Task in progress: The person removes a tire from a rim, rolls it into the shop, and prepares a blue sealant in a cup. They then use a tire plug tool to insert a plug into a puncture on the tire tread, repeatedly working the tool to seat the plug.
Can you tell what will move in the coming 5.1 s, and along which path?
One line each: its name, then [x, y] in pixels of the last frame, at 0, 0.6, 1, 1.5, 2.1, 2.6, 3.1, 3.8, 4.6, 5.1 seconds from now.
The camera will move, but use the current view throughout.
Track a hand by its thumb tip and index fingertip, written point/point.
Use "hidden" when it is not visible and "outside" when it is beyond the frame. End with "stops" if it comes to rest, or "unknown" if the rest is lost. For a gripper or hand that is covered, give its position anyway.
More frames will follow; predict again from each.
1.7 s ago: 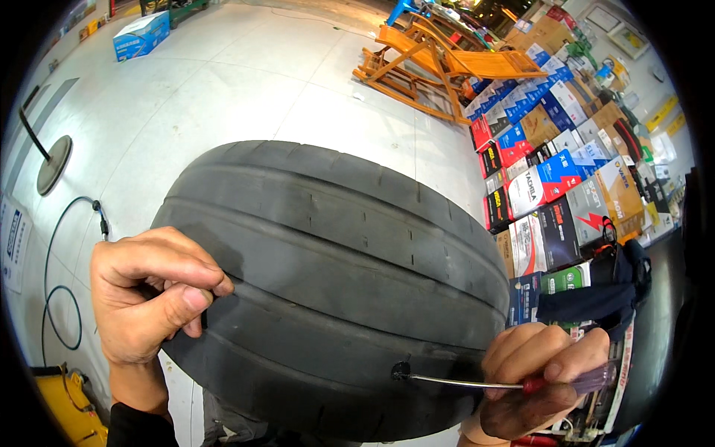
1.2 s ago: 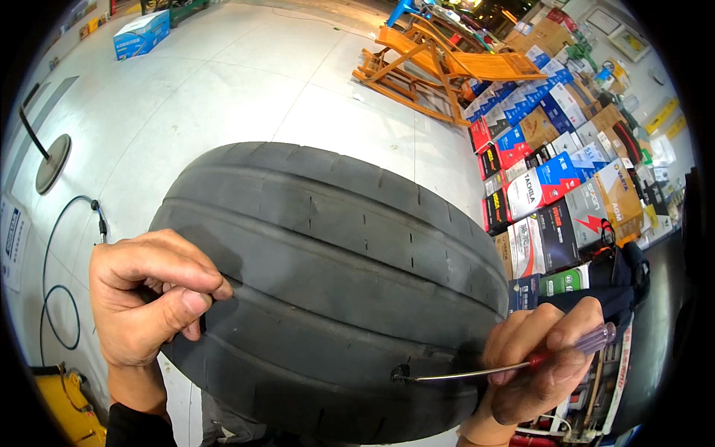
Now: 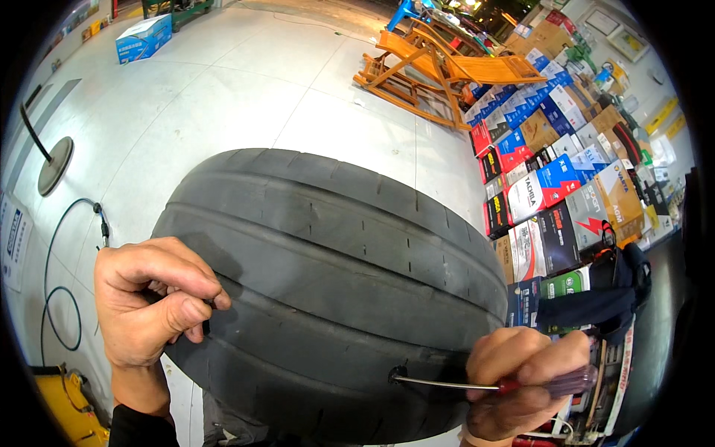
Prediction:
screwdriver with translucent purple handle: [499, 388] [518, 379] [516, 360] [487, 381] [510, 378] [508, 358] [505, 355] [519, 354] [492, 358] [511, 379]
left hand: [210, 305]/[206, 283] [205, 308]/[203, 284] [215, 287]/[218, 278] [210, 289]/[212, 274] [211, 296]/[205, 279] [211, 304]/[205, 284] [198, 293]/[195, 277] [197, 290]/[200, 276] [214, 317]/[199, 299] [219, 320]/[201, 305]
right hand: [547, 400]/[540, 361] [565, 369]/[538, 349] [536, 356]/[538, 328] [463, 377]/[491, 364] [488, 383]/[518, 353] [541, 354]/[519, 327] [496, 348]/[509, 329] [535, 345]/[528, 329] [517, 349]/[525, 323] [552, 384]/[536, 353]

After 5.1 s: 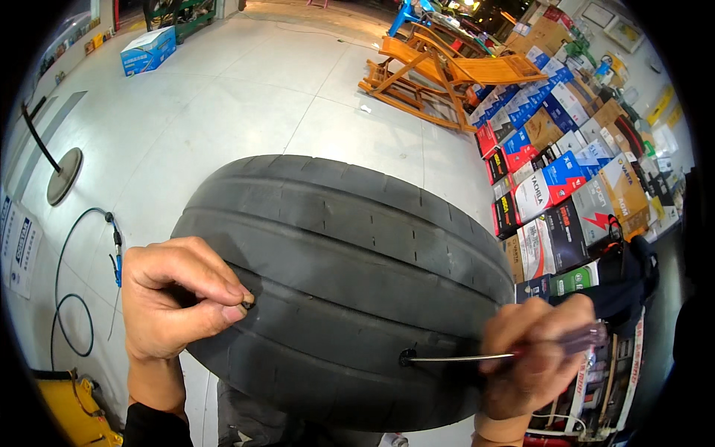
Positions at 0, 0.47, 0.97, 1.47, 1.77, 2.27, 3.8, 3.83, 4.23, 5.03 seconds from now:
screwdriver with translucent purple handle: [514, 354] [502, 359] [506, 353] [512, 364] [503, 370] [512, 365] [492, 328] [515, 322] [510, 305] [502, 320]
left hand: [242, 313]/[225, 298] [242, 313]/[228, 301] [242, 316]/[226, 301] [242, 314]/[225, 303] [242, 314]/[228, 303] [238, 312]/[227, 305] [235, 298]/[220, 286] [238, 297]/[224, 285] [362, 376]/[377, 370] [385, 388]/[398, 381]
right hand: [551, 355]/[537, 332] [535, 367]/[533, 335] [543, 354]/[535, 326] [555, 366]/[543, 334] [536, 378]/[532, 345] [552, 374]/[544, 339] [516, 314]/[523, 311] [523, 315]/[527, 310] [521, 292]/[508, 288] [512, 302]/[505, 291]

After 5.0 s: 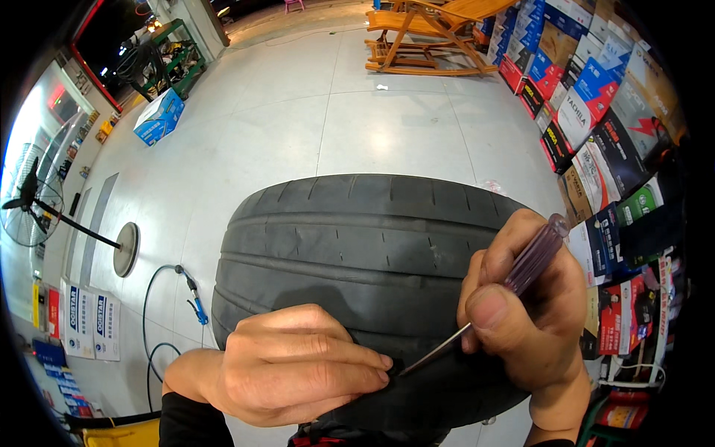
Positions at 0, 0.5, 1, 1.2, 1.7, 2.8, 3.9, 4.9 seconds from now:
screwdriver with translucent purple handle: [483, 314] [467, 323] [474, 314] [479, 323] [468, 362] [487, 345] [499, 370] [445, 383]
left hand: [368, 386]/[375, 380] [333, 357]/[323, 348] [346, 373]/[347, 363] [340, 368]/[339, 364] [338, 368]/[347, 365] [294, 402]/[313, 380] [290, 404]/[307, 381] [287, 400]/[303, 377]
right hand: [477, 295]/[500, 269] [454, 310]/[491, 282] [462, 301]/[494, 281] [460, 316]/[498, 292] [440, 365]/[516, 329] [609, 246]/[541, 287] [636, 311]/[568, 382] [601, 428]/outside

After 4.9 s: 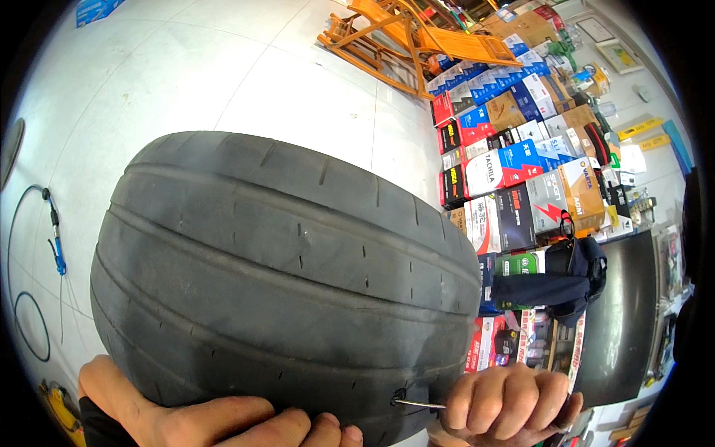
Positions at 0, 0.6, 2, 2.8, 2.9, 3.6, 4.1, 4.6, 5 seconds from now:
screwdriver with translucent purple handle: [469, 408] [468, 397] [501, 373] [517, 361] [511, 360] [510, 351] [512, 356] [528, 359] [532, 348]
left hand: outside/[353, 446] outside outside [384, 427]/[410, 405] [389, 429]/[426, 403] [379, 431]/[417, 402] [390, 435]/[416, 406] [384, 433]/[402, 405] [386, 438]/[404, 412]
right hand: [602, 398]/[538, 431] [602, 363]/[530, 403] [589, 301]/[518, 367] [587, 300]/[519, 370] [584, 289]/[527, 362] [583, 304]/[536, 362] [582, 309]/[537, 372] [606, 313]/[547, 379] [626, 294]/[569, 366]

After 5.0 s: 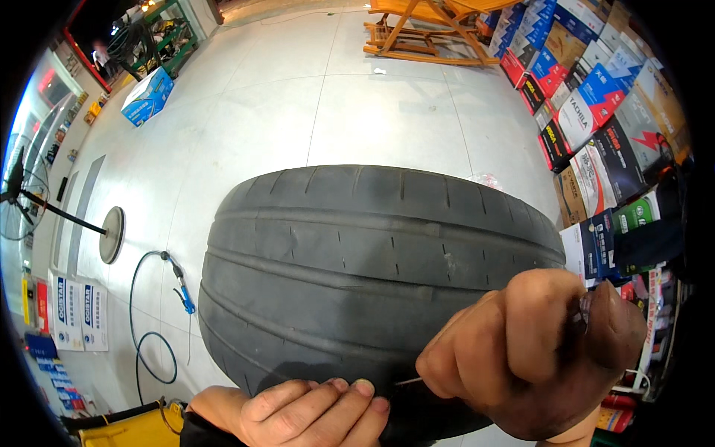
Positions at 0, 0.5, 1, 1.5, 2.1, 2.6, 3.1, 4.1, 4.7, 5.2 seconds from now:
screwdriver with translucent purple handle: [486, 352] [468, 344] [496, 344] [505, 347] [496, 342] [495, 344] [514, 341] [461, 348] [480, 351] [510, 323]
left hand: [373, 425]/[390, 402] [374, 423]/[386, 399] [386, 421]/[399, 398] [385, 420]/[405, 393] [381, 420]/[395, 398] [380, 425]/[396, 396] [385, 422]/[398, 398] [364, 419]/[381, 391] [369, 419]/[393, 394] [371, 413]/[398, 391]

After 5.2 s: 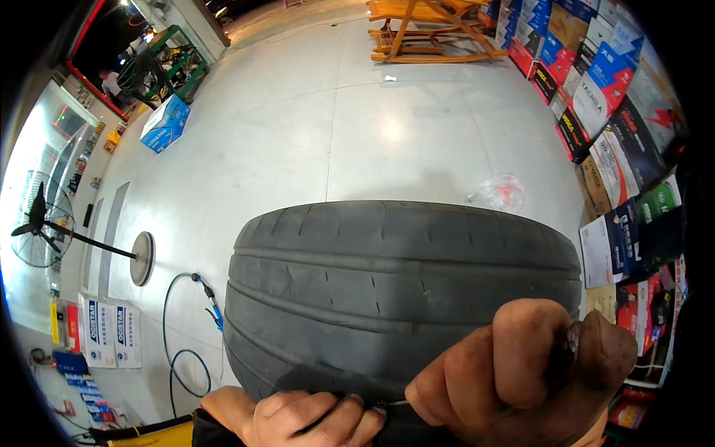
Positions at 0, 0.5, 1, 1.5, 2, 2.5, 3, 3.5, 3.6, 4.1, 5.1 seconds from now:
screwdriver with translucent purple handle: [478, 378] [450, 378] [458, 381] [459, 407] [454, 406] [462, 402] [478, 395] [472, 392] [468, 391] [465, 385] [463, 385]
right hand: [611, 289]/[531, 404] [619, 264]/[522, 406] [654, 289]/[536, 421] unknown

